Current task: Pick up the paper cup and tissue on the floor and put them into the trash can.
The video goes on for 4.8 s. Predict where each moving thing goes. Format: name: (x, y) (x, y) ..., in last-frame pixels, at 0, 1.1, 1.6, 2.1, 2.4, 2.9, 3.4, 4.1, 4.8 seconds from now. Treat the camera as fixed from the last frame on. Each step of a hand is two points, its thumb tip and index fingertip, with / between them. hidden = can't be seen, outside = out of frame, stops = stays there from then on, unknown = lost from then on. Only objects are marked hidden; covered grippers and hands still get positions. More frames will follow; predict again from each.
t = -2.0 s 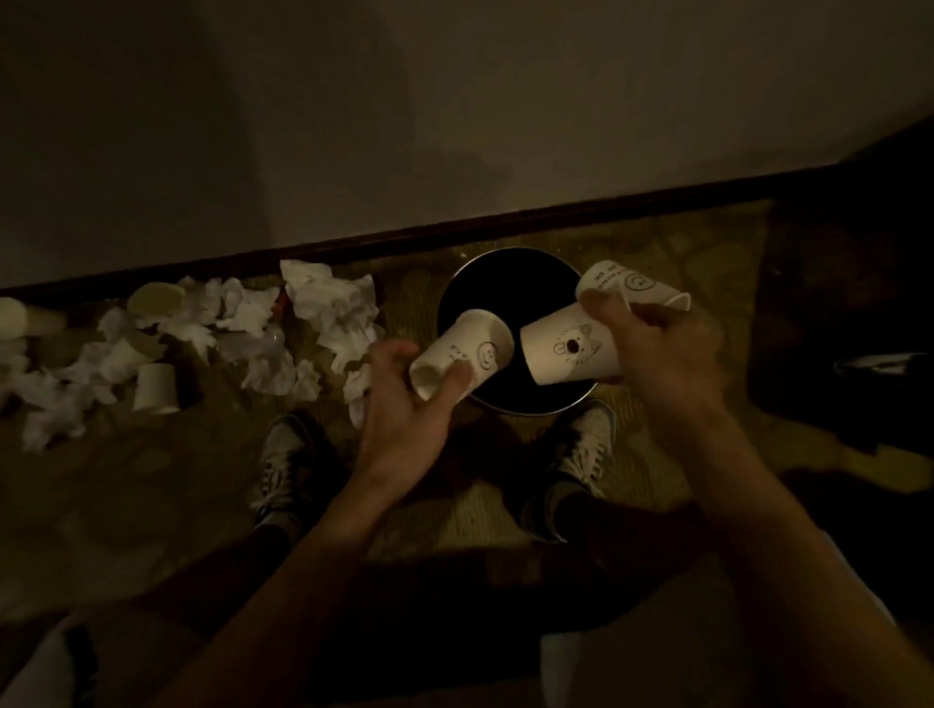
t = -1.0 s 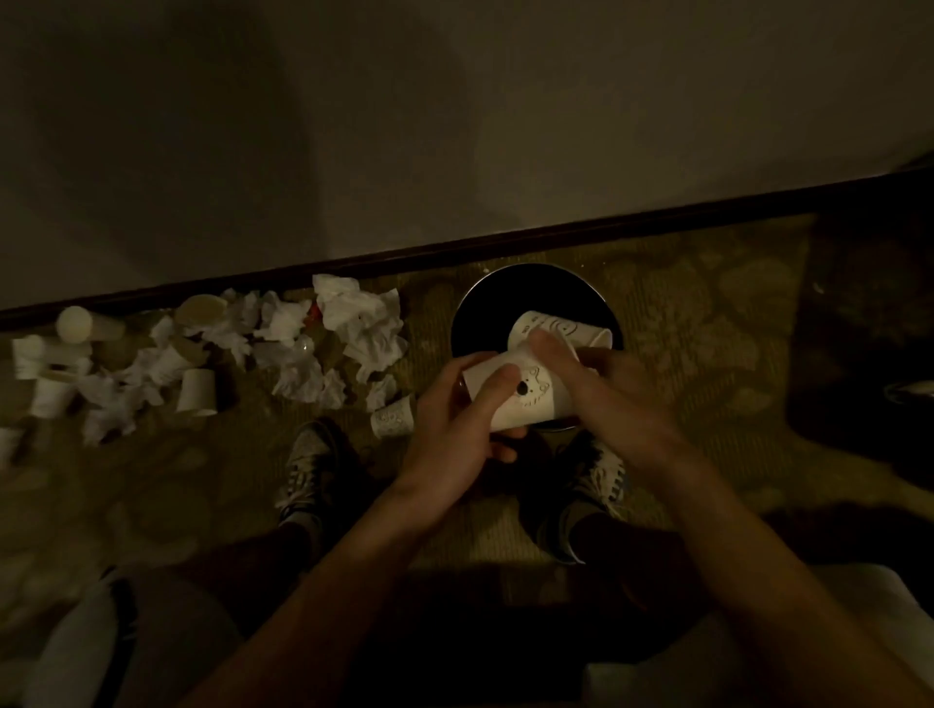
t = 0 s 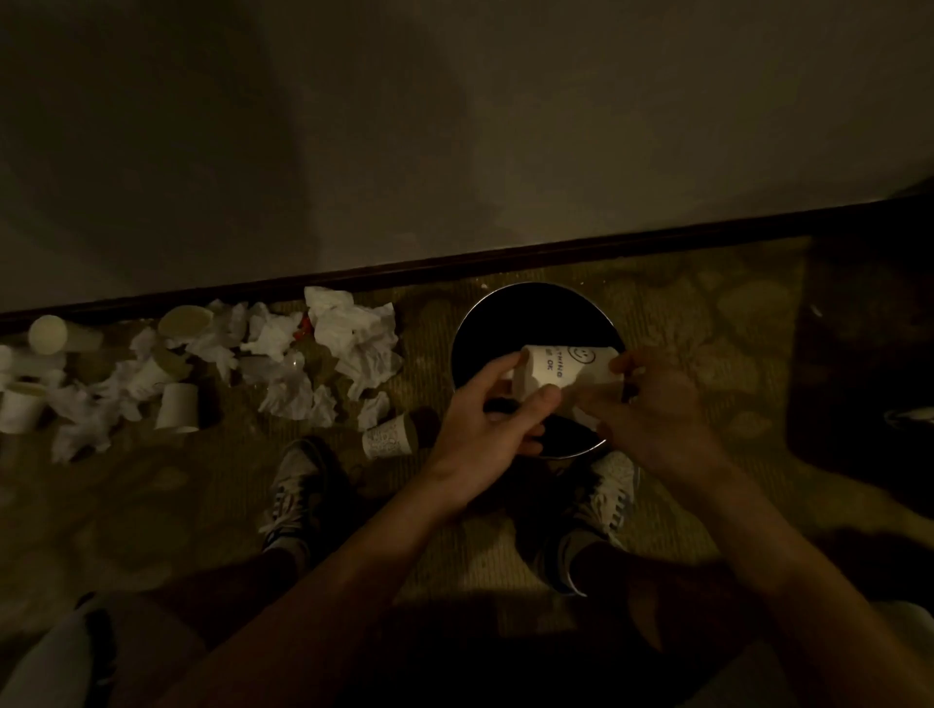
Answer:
paper cup with smiley face: (569, 374) (464, 416) hidden hidden hidden hidden hidden hidden hidden
paper cup covered in lettering: (390, 438) (390, 438) (390, 438) (390, 438) (388, 443) (377, 405) (369, 411) (343, 387) (279, 325)
small twisted tissue: (323, 406) (323, 406) (323, 406) (323, 406) (323, 406) (323, 406) (323, 406) (326, 383) (239, 315)
left hand: (552, 390)/(535, 354) (363, 424)/(357, 450) (219, 468)/(239, 471) (344, 429)/(348, 423) (359, 423)/(345, 417) (366, 395)/(360, 388) (365, 402)/(362, 409) (301, 384)/(312, 370) (269, 327)/(257, 344)
right hand: (577, 388)/(607, 359) (467, 461)/(461, 465) (268, 456)/(287, 447) (378, 430)/(384, 410) (385, 433)/(411, 406) (376, 390)/(385, 374) (372, 398)/(377, 381) (353, 373)/(347, 359) (290, 298)/(303, 277)

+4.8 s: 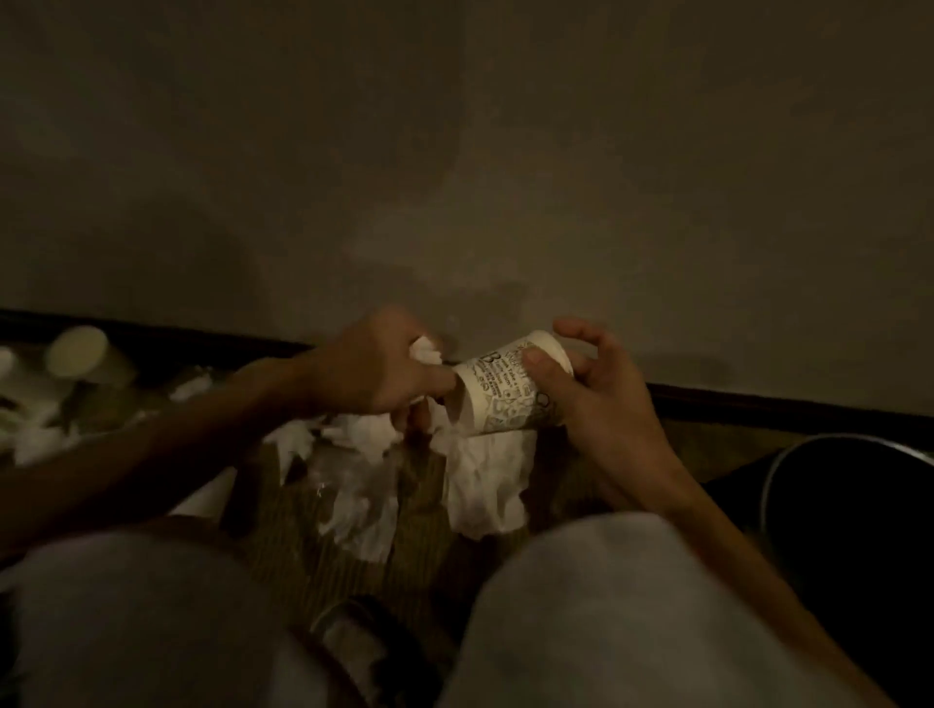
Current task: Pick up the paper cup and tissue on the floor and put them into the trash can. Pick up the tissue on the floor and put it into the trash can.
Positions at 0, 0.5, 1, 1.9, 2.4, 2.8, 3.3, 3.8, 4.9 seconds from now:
paper cup covered in lettering: (511, 385) outside (874, 612) hidden hidden hidden hidden hidden hidden
small twisted tissue: (425, 352) hidden outside (888, 552) (907, 622) hidden hidden hidden hidden
large crumpled tissue: (487, 482) (487, 482) (487, 482) (487, 482) (487, 482) (487, 482) (487, 482) (481, 442) (484, 438)
right hand: (529, 348)/(551, 322) outside (861, 641)/(840, 604) (921, 559)/(915, 557) outside (727, 369)/(726, 378) (504, 413)/(493, 397) (461, 424)/(460, 418) (468, 452)/(443, 467)

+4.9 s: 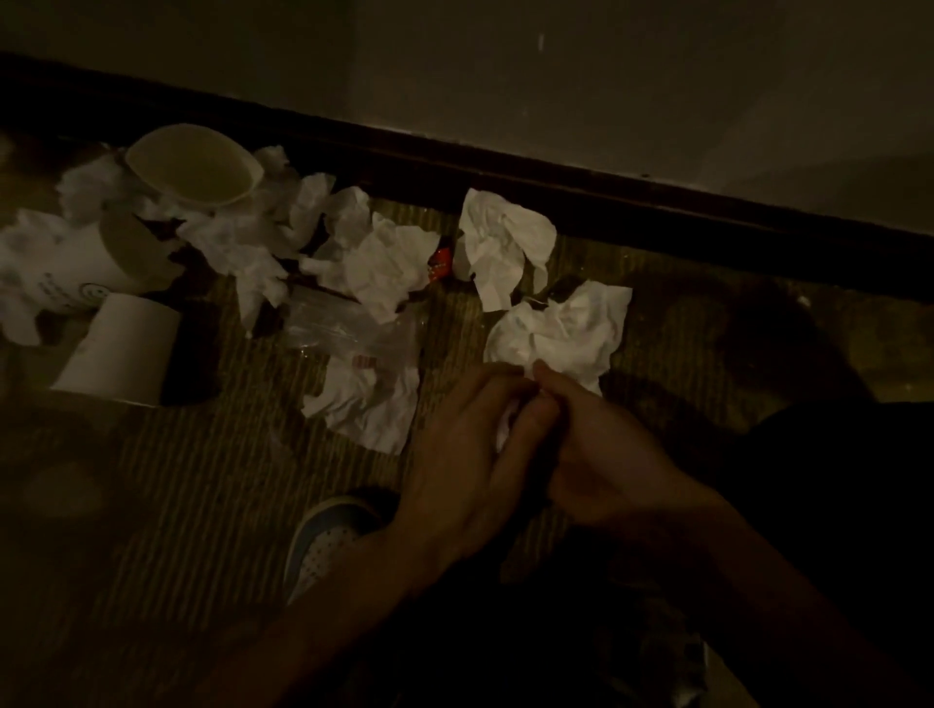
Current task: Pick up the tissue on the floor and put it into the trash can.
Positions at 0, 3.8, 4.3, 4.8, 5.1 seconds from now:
large crumpled tissue: (558, 346) (370, 449) (265, 472) (137, 486) (32, 495)
white paper cup with dark-nosed drawing: (121, 350) (121, 350) (121, 350) (87, 376) (81, 367)
right hand: (525, 363)/(483, 382) (366, 416)/(336, 458) (188, 427)/(214, 496) (137, 383)/(63, 358) (100, 415)/(27, 334)

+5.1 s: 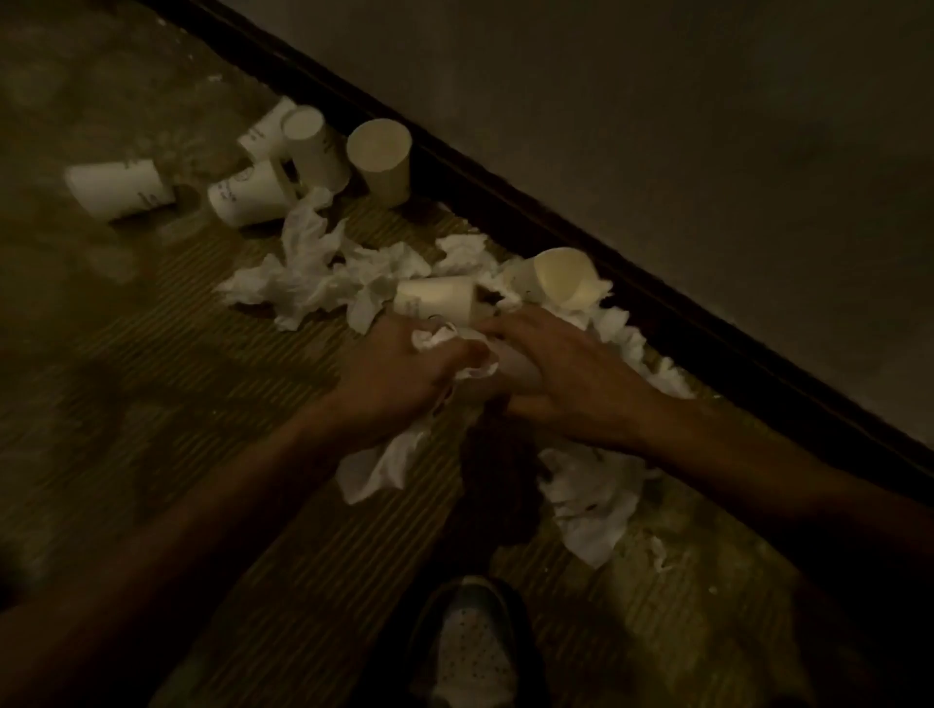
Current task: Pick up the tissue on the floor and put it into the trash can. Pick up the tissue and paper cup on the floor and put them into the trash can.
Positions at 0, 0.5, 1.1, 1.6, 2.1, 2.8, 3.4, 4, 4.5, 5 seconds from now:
crumpled tissue ball: (665, 380) (665, 380) (665, 380) (665, 380) (665, 380) (665, 380) (665, 380) (671, 401) stops

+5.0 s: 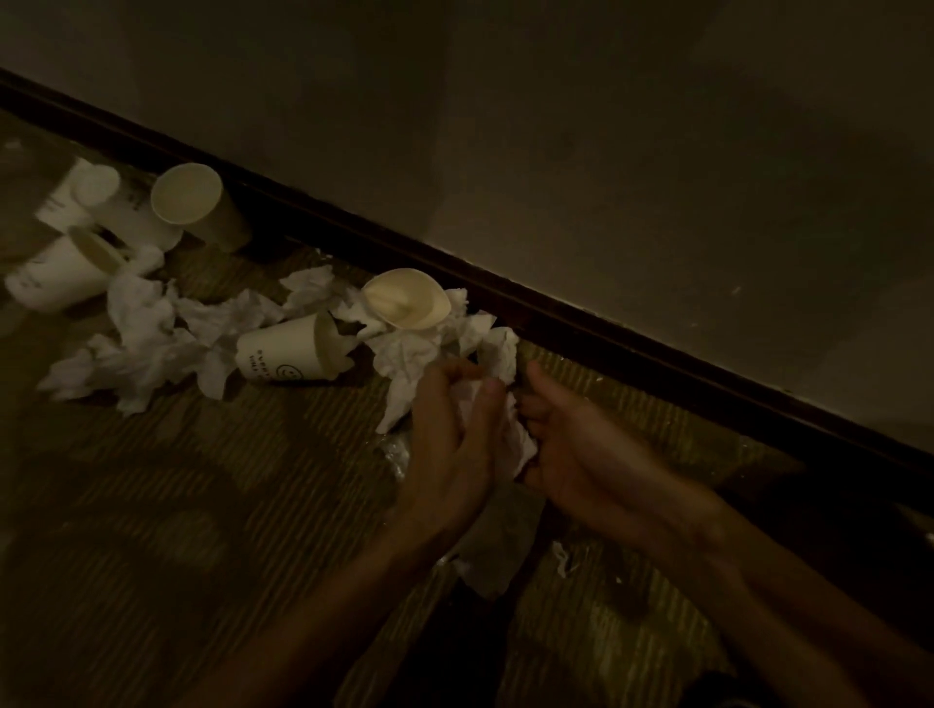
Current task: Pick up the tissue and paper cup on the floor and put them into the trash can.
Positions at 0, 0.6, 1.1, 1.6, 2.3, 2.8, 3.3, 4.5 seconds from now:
crumpled tissue ball: (493, 423) (297, 396) hidden hidden hidden hidden hidden hidden
paper cup with smiley face: (289, 350) (289, 350) (289, 350) (270, 397) (265, 435) (262, 402) hidden hidden
left hand: (495, 376)/(493, 370) (311, 380)/(323, 340) (194, 365)/(219, 363) (219, 360)/(234, 354) (223, 394)/(243, 411) (213, 350)/(249, 380) unknown
right hand: (523, 364)/(471, 387) (417, 331)/(369, 379) (268, 327)/(261, 349) (302, 342)/(279, 386) (385, 462)/(401, 439) (387, 435)/(408, 408) unknown

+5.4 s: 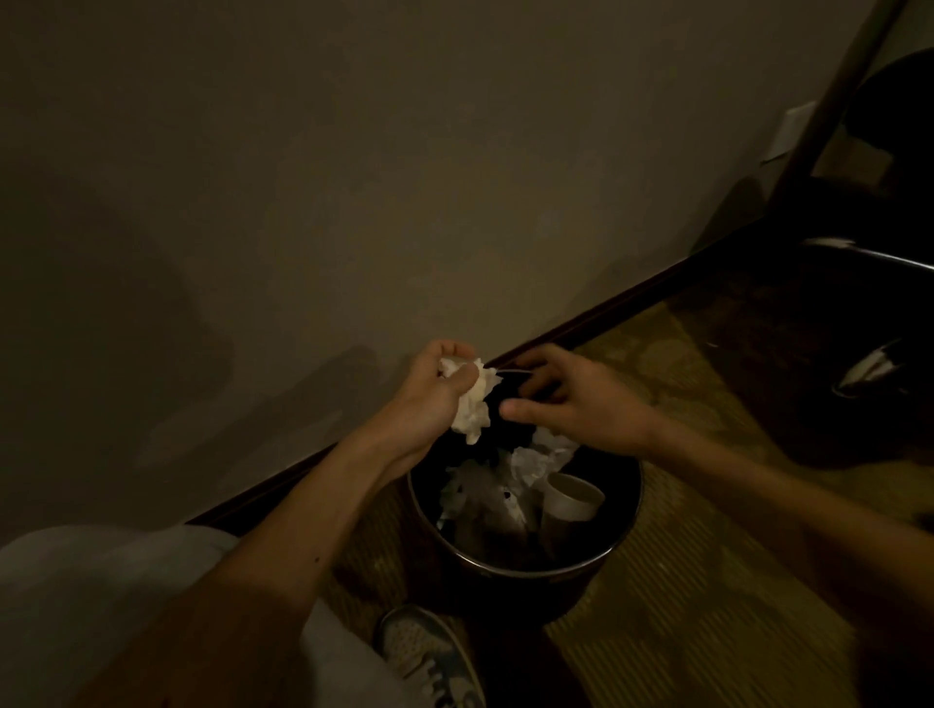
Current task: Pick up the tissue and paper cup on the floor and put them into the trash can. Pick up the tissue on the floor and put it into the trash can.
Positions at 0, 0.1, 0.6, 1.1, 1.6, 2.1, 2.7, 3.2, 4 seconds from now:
crumpled tissue ball: (470, 397) (485, 391) (518, 515) (518, 515) hidden hidden hidden hidden hidden
flat wrinkled tissue: outside outside outside outside outside (202, 690) (225, 695) (192, 678) (184, 698)
left hand: (469, 367)/(475, 360) (492, 366)/(482, 357) (526, 462)/(522, 461) (280, 374)/(214, 380) (71, 693)/(66, 696) (184, 694)/(167, 660) (205, 692)/(207, 692) (184, 653)/(191, 641) (173, 692)/(182, 667)
right hand: (502, 409)/(506, 363) (485, 391)/(494, 348) (545, 442)/(527, 441) (364, 420)/(354, 398) (208, 594)/(191, 594) (223, 648)/(214, 645) (209, 649)/(190, 653) (172, 650)/(162, 678) (214, 668)/(215, 669)

